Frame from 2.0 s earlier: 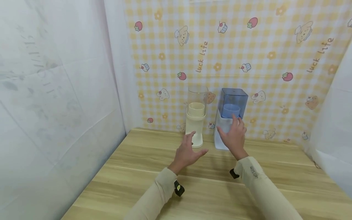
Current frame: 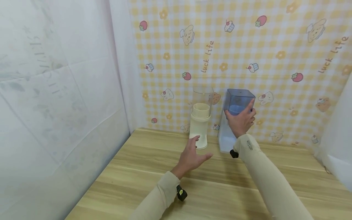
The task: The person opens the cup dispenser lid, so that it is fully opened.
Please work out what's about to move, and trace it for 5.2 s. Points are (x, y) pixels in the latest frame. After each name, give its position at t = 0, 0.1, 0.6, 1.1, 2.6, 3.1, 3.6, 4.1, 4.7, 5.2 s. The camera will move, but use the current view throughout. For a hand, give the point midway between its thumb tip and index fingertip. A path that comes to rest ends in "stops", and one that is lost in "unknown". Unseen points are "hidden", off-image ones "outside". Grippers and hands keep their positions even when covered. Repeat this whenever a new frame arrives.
translucent blue dispenser lid: (239, 105) (238, 105) (239, 107) (238, 108) (231, 125) (226, 133) (227, 139) stops
pale blue cup dispenser base: (229, 131) (229, 131) (229, 134) (229, 138) (224, 159) (220, 167) (220, 175) stops
left hand: (204, 145) (204, 145) (204, 146) (205, 147) (205, 144) (205, 144) (206, 146) (207, 151) (207, 153) (207, 153)
right hand: (239, 104) (239, 104) (240, 107) (242, 111) (242, 128) (239, 135) (239, 141) (239, 144) (239, 144) (237, 139)

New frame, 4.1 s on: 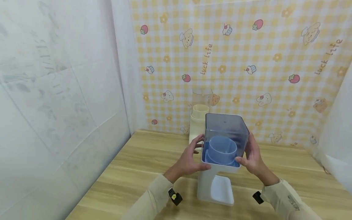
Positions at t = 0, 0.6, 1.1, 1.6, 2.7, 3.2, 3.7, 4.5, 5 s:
translucent blue dispenser lid: (225, 139) (225, 139) (226, 139) (225, 139) (225, 138) (225, 138) (234, 135) (247, 131) (262, 136)
right hand: (237, 142) (236, 142) (235, 137) (234, 137) (233, 134) (234, 136) (243, 131) (258, 130) (274, 133)

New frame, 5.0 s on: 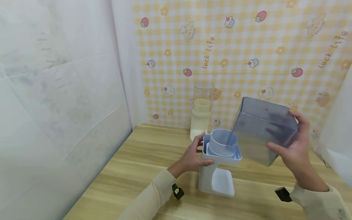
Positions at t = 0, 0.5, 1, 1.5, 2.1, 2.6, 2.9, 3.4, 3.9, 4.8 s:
translucent blue dispenser lid: (264, 130) (277, 137) (274, 156) (264, 167) (259, 176) (257, 179) (252, 179) (245, 180) (238, 181) (234, 176)
pale blue cup dispenser base: (218, 164) (216, 162) (216, 159) (216, 158) (217, 155) (217, 152) (219, 149) (221, 146) (222, 145) (223, 142)
left hand: (208, 147) (207, 144) (207, 142) (206, 140) (205, 137) (205, 135) (206, 132) (211, 132) (216, 135) (217, 132)
right hand: (276, 128) (292, 135) (291, 150) (280, 160) (274, 167) (271, 171) (265, 174) (257, 175) (250, 175) (244, 171)

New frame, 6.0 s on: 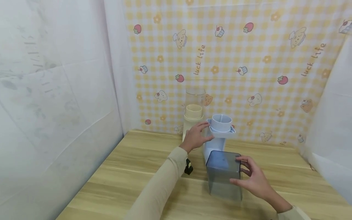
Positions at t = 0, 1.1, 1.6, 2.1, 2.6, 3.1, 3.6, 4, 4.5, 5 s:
translucent blue dispenser lid: (224, 175) (224, 166) (226, 161) (226, 159) (225, 156) (228, 152) (226, 151) (222, 150) (222, 147) (215, 149)
pale blue cup dispenser base: (218, 140) (219, 133) (220, 131) (221, 129) (219, 127) (219, 124) stops
left hand: (211, 131) (213, 124) (213, 122) (212, 121) (211, 120) (206, 123) (202, 136) (200, 144) (197, 144) (192, 139)
right hand: (232, 170) (232, 165) (233, 161) (232, 160) (231, 160) (231, 155) (231, 152) (230, 150) (230, 148) (231, 147)

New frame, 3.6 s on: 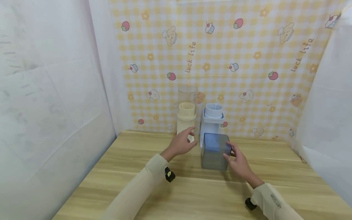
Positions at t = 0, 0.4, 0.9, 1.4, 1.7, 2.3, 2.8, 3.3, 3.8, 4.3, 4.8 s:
translucent blue dispenser lid: (216, 151) (212, 150) (212, 147) (202, 151) stops
cream cup dispenser base: (186, 123) (186, 123) (186, 123) (186, 123) (186, 123) (186, 123) (186, 123) (186, 123) (182, 124) (180, 124) (173, 126)
clear dispenser lid: (187, 100) (187, 100) (187, 100) (187, 100) (187, 100) (187, 100) (187, 100) (187, 100) (186, 100) (185, 101) (179, 103)
left hand: (195, 134) (193, 143) (190, 143) (185, 138) (185, 137) (184, 139) (184, 140) (182, 141) (181, 142) stops
right hand: (224, 149) (223, 147) (224, 146) (224, 144) (222, 138) (205, 123) (195, 111) (188, 98) (185, 96) (184, 98) (180, 100)

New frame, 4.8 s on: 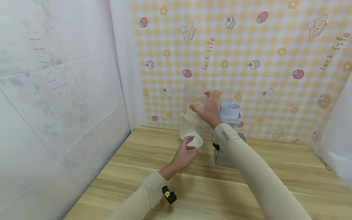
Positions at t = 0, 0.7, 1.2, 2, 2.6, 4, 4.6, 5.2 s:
cream cup dispenser base: (191, 126) (188, 128) (188, 129) (189, 137) (191, 145) (198, 169) stops
clear dispenser lid: (195, 101) (192, 103) (192, 104) (193, 110) (195, 117) (204, 137) stops
left hand: (196, 144) (190, 143) (184, 141) (177, 138) (177, 138) (188, 152) stops
right hand: (196, 99) (192, 99) (192, 100) (196, 106) (200, 112) (211, 132) (208, 133) (208, 132)

